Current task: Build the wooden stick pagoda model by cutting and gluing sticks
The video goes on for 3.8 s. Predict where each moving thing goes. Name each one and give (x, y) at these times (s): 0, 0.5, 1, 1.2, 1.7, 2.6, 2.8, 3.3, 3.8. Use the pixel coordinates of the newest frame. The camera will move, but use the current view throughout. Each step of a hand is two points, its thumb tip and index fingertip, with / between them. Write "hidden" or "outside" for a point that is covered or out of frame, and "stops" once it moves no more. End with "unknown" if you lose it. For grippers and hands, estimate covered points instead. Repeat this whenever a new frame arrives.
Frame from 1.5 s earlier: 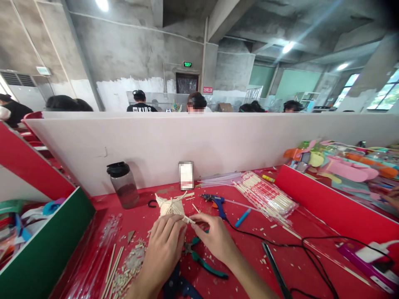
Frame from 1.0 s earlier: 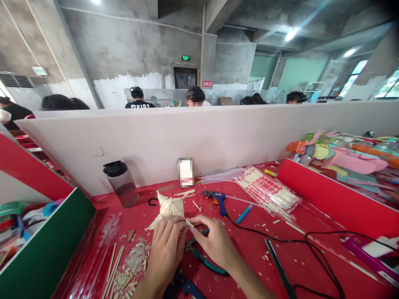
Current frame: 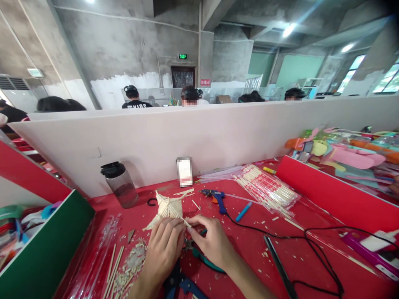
blue hot glue gun: (216, 196) (216, 196) (216, 196) (216, 196) (216, 196) (215, 195) (215, 194) (220, 187) (226, 205)
left hand: (194, 228)/(199, 223) (194, 228)/(199, 224) (194, 227)/(199, 224) (194, 227)/(199, 225) (193, 229)/(201, 225) (185, 221)/(191, 215) (185, 224)/(193, 212) (188, 222)/(197, 210) (185, 218)/(192, 206)
right hand: (201, 225)/(195, 222) (201, 224)/(195, 221) (201, 224)/(195, 222) (201, 224)/(195, 221) (201, 224)/(194, 218) (228, 197)/(235, 200) (227, 195)/(234, 201) (235, 197)/(232, 190) (239, 207)/(230, 210)

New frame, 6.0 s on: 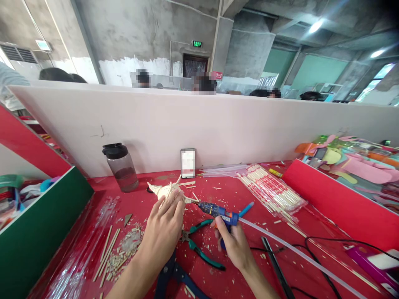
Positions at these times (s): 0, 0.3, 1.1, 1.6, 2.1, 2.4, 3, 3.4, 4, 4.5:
blue hot glue gun: hidden (222, 217) (218, 223) (216, 224) (217, 224) (221, 223) (218, 224) (222, 221) (219, 219) (219, 217)

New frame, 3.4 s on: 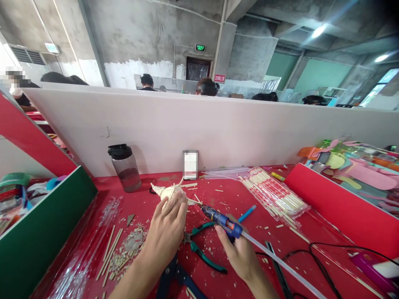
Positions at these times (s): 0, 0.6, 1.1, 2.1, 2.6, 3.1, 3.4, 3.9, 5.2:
blue hot glue gun: (224, 223) (222, 221) (222, 219) (229, 225) (228, 224) (228, 222) (219, 234) (217, 233) (214, 238)
left hand: (193, 211)/(202, 199) (193, 211)/(201, 197) (192, 212)/(201, 198) (205, 216)/(211, 212) (205, 215)/(209, 215) (204, 214)/(207, 217) (184, 209)/(183, 212) (139, 222)/(133, 232) (146, 234)/(139, 235)
right hand: (231, 222)/(230, 225) (228, 221)/(226, 223) (228, 221)/(222, 224) (243, 226)/(231, 238) (242, 225)/(230, 238) (241, 224)/(229, 234) (234, 237)/(227, 248) (235, 235)/(228, 245) (233, 239)/(229, 249)

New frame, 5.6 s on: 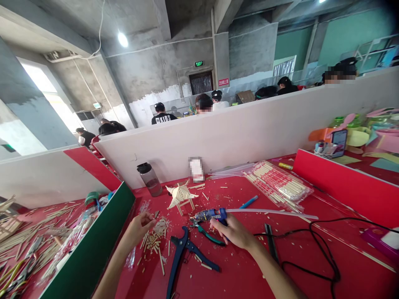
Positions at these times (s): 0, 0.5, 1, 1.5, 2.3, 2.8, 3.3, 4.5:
left hand: (170, 217)/(165, 219) (167, 218)/(168, 221) (167, 217)/(167, 220) (163, 220)/(167, 217) (164, 221)/(165, 222) (163, 220)/(165, 223) (171, 218)/(167, 224) (182, 217)/(182, 214)

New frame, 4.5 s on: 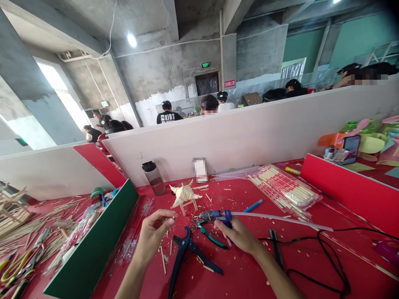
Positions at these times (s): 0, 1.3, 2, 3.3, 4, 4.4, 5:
blue hot glue gun: (217, 217) (217, 216) (223, 210) (230, 206) stops
small cut wooden stick piece: (173, 218) (173, 213) (188, 202) hidden hidden hidden hidden
left hand: (186, 216)/(186, 213) (188, 211)/(187, 212) (196, 200)/(197, 202) (204, 193)/(205, 194) (203, 193)/(205, 195) (203, 193)/(206, 193) (206, 196)/(208, 195)
right hand: (228, 216)/(232, 227) (228, 217)/(234, 227) (231, 210)/(233, 221) (238, 204)/(236, 213) stops

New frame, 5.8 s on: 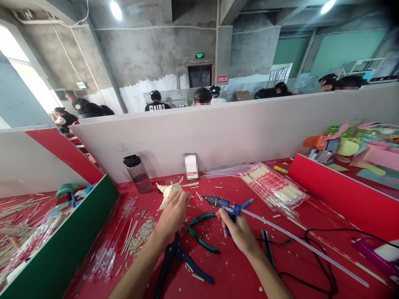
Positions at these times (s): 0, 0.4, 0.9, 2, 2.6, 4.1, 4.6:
blue hot glue gun: (225, 206) (225, 205) (225, 205) (232, 201) (207, 182) (204, 187) (204, 187)
left hand: (199, 196)/(203, 198) (200, 193)/(201, 197) (200, 191)/(200, 192) (194, 189)/(195, 191) (196, 192)/(198, 194) (197, 199)/(199, 195) (197, 199)/(200, 192)
right hand: (233, 205)/(230, 214) (235, 204)/(230, 213) (235, 204)/(230, 213) (232, 201)/(233, 205) (204, 185)/(208, 184) (200, 194)/(202, 193) (200, 195)/(202, 195)

